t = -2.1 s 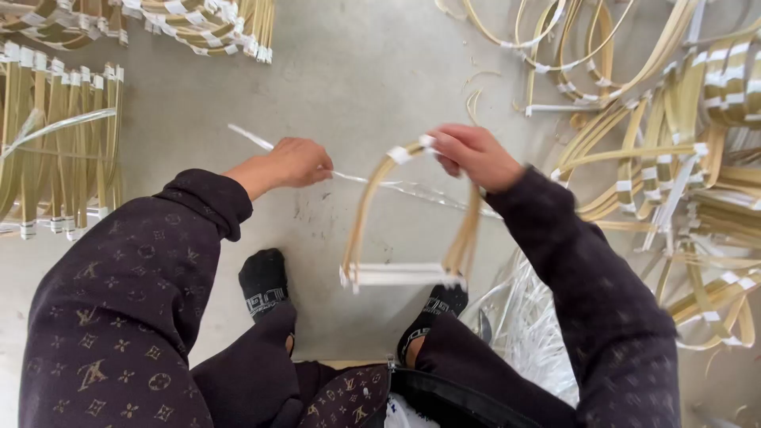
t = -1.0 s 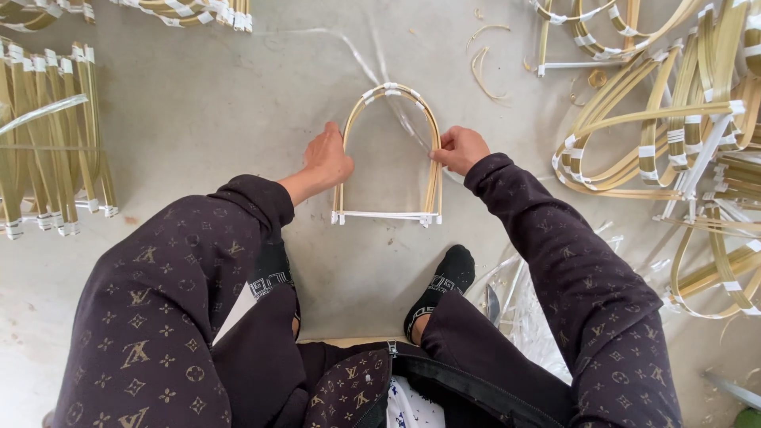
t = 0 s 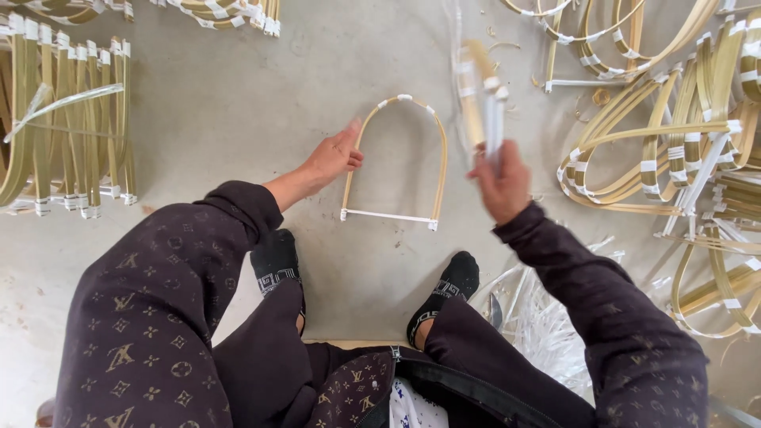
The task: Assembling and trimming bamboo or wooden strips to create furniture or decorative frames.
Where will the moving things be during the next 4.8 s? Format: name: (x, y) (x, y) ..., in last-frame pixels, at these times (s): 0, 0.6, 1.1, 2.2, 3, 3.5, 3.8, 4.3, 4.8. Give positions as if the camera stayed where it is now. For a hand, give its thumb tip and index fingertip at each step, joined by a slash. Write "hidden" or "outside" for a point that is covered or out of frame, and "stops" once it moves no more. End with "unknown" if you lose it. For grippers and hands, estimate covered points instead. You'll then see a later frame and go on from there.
clear plastic tying strip: (458, 83) (458, 83) (464, 108) (447, 172) (450, 162) (461, 151) (465, 154) (472, 151) (397, 140)
U-shaped bamboo frame with white crossbar: (395, 164) (395, 168) (395, 172) (440, 185) (518, 191) (518, 191) (518, 191) (495, 179) (399, 164)
U-shaped bamboo frame with white crossbar: (482, 101) (431, 181) (395, 158) (458, 176) (523, 170) (523, 170) (523, 170) (512, 157) (405, 152)
left hand: (359, 130)/(361, 144) (351, 157)/(350, 134) (365, 163)/(345, 152) (404, 156)/(408, 144) (480, 108)/(487, 100) (419, 103)/(420, 102) (410, 120)/(420, 111) (426, 156)/(431, 140) (349, 183)/(337, 143)
right hand: (479, 158)/(483, 151) (464, 126)/(448, 106) (473, 125)/(484, 114) (457, 230)/(452, 198) (453, 230)/(444, 202) (484, 242)/(483, 214) (519, 239)/(519, 236) (496, 198)/(501, 203) (437, 172)/(447, 174)

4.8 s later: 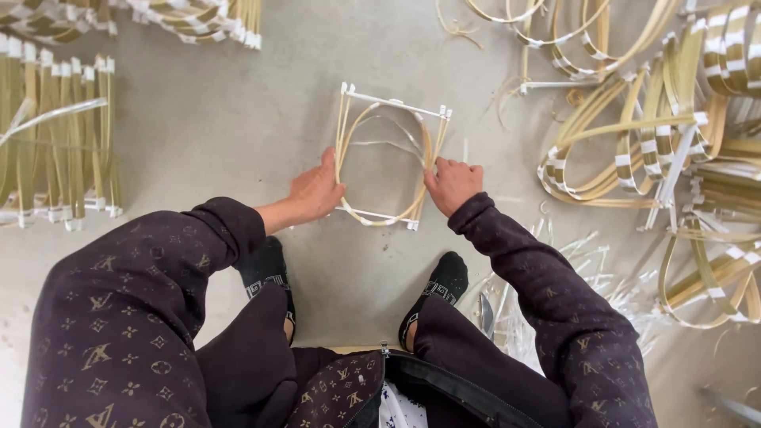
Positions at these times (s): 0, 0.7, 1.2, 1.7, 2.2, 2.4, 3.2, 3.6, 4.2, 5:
clear plastic tying strip: (386, 144) (393, 132) (393, 132) (393, 132) (363, 152) (356, 156) (376, 139) stops
U-shaped bamboo frame with white crossbar: (383, 166) (383, 149) stops
U-shaped bamboo frame with white crossbar: (568, 36) (568, 36) (573, 38) (674, 11) (410, 128) (385, 153) (396, 158) (405, 155) (398, 157) (379, 142)
bunch of U-shaped bamboo frames: hidden hidden hidden hidden (569, 41) (569, 41) (633, 28) (571, 52) (525, 64) (484, 173)
left hand: (341, 187)/(329, 149) (342, 151)/(331, 109) (339, 154)/(338, 110) (342, 170)/(335, 124) (285, 165)/(270, 167) (278, 158)/(270, 161) (349, 158)/(355, 124) (372, 162)/(377, 123) (364, 163)/(373, 121) (393, 225)/(383, 240)
right hand: (427, 174)/(438, 176) (541, 106)/(559, 63) (540, 115)/(545, 98) outside (368, 203)/(364, 192) (351, 204)/(348, 178) (656, 60)/(673, 52) (627, 91)/(647, 81) (519, 141)/(537, 131) (476, 141)/(475, 140)

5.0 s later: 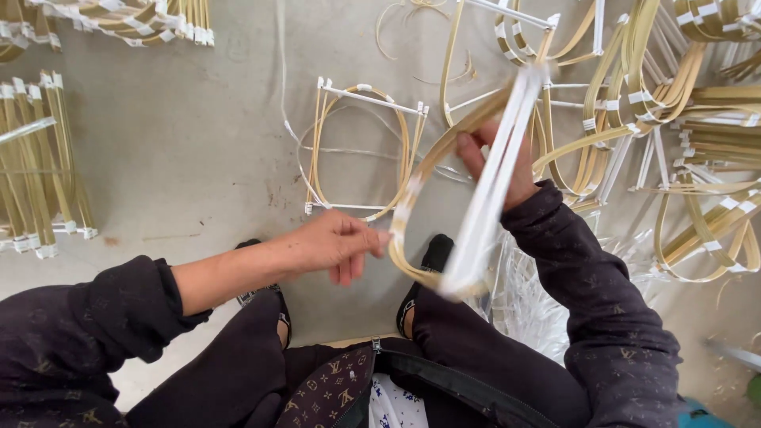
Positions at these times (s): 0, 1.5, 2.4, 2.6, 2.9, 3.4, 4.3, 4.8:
bunch of U-shaped bamboo frames: (470, 184) (470, 187) (443, 159) (449, 156) (437, 145) (501, 187) (496, 156) (493, 153)
dark-bladed knife: (489, 296) (489, 296) (489, 296) (489, 296) (489, 296) (491, 279) (504, 251) (490, 224)
left hand: (382, 238)/(376, 251) (380, 180)/(388, 189) (355, 148)/(366, 157) (358, 151)/(371, 157) (366, 157)/(377, 164) (403, 182)/(409, 193) (398, 169)/(406, 185) (397, 170)/(404, 186)
right hand: (464, 137)/(463, 136) (458, 149)/(451, 155) (438, 186)/(429, 181) (443, 190)/(434, 183) (517, 202)/(508, 193) (479, 283)/(497, 275) (540, 245)/(546, 227) (477, 222)/(493, 213)

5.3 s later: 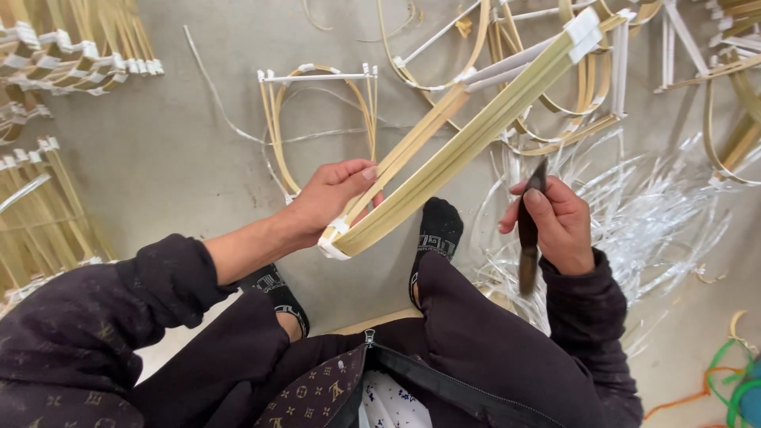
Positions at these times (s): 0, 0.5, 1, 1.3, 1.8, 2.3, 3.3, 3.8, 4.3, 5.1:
bunch of U-shaped bamboo frames: (452, 149) (504, 195) (534, 170) (535, 211) (504, 221) (460, 224) (476, 201) (438, 182) (471, 181) (470, 221)
dark-bladed knife: (529, 226) (454, 232) (425, 237) (427, 242) (433, 238) (463, 218) (409, 235) (396, 229) (397, 231) (408, 235)
left hand: (371, 169)/(385, 180) (386, 191)/(403, 203) (392, 187)/(416, 199) (394, 193)/(416, 207) (363, 222)/(387, 232) (334, 253)/(357, 261) (347, 226)/(370, 218) (341, 238)/(363, 228) (345, 199)/(365, 200) (337, 225)/(358, 220)
right hand: (532, 192)/(521, 184) (441, 197)/(426, 180) (418, 216)/(410, 177) (417, 221)/(409, 192) (423, 220)/(410, 195) (466, 198)/(462, 166) (396, 220)/(380, 193) (390, 214)/(377, 182) (383, 213)/(378, 182) (398, 215)/(383, 191)

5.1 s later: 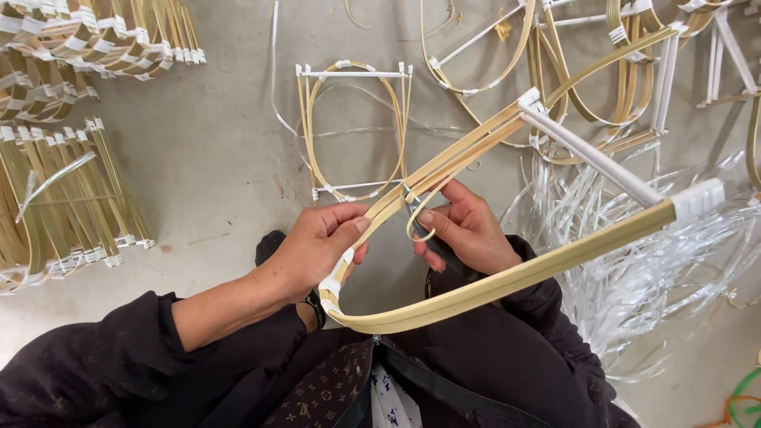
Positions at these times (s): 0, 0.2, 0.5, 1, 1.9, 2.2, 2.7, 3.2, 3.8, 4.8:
bunch of U-shaped bamboo frames: (499, 226) (491, 240) (474, 228) (454, 250) (430, 208) (423, 249) (389, 250) (326, 165) (421, 169) (378, 184)
dark-bladed knife: (434, 235) (441, 239) (438, 234) (435, 232) (403, 213) (439, 219) (444, 201) (442, 170) (543, 218) (510, 279)
left hand: (364, 220)/(385, 217) (363, 230)/(383, 230) (372, 217)/(389, 222) (371, 216)/(390, 222) (367, 208)/(388, 213) (353, 221)/(374, 229) (343, 231)/(363, 241) (363, 232)/(386, 242) (331, 181)/(347, 163) (304, 175)/(300, 155)
right hand: (426, 214)/(412, 189) (436, 214)/(424, 191) (429, 214)/(419, 191) (426, 214)/(415, 196) (411, 213)/(395, 176) (434, 203)/(419, 182) (431, 225)/(444, 184) (438, 179)/(432, 145) (533, 229)/(574, 201) (440, 172)/(429, 157)

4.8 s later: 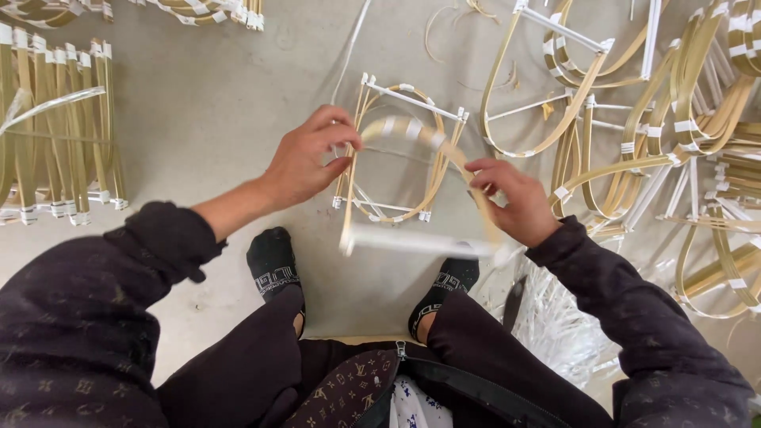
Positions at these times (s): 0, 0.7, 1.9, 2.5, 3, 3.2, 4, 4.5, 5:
bunch of U-shaped bamboo frames: (419, 190) (405, 140) (403, 150) stops
U-shaped bamboo frame with white crossbar: (541, 81) (563, 62) (406, 157) (412, 146) (412, 146) (412, 146) (412, 146) hidden hidden
U-shaped bamboo frame with white crossbar: (533, 149) (533, 149) (557, 136) (414, 137) (410, 143) stops
U-shaped bamboo frame with white crossbar: hidden hidden hidden (579, 170) (589, 157) (598, 146) (473, 116) (420, 133) (422, 134)
U-shaped bamboo frame with white crossbar: hidden hidden hidden (566, 178) (566, 178) (542, 165) (523, 159) (523, 159) (612, 83)
left hand: (351, 162)/(356, 141) (360, 147)/(359, 99) (359, 134)/(360, 104) (341, 86)/(354, 107) (362, 141)/(362, 107) (367, 139)/(364, 105) (371, 122)/(375, 112) (362, 144)/(360, 110) (364, 125)/(356, 96)
right hand: (474, 194)/(472, 178) (500, 85)/(507, 66) (527, 153)/(535, 149) (475, 179)/(471, 165) (550, 159)/(564, 160) (587, 143)/(591, 134) (535, 155)/(534, 139) (484, 183)/(492, 165) (624, 141)/(629, 128)

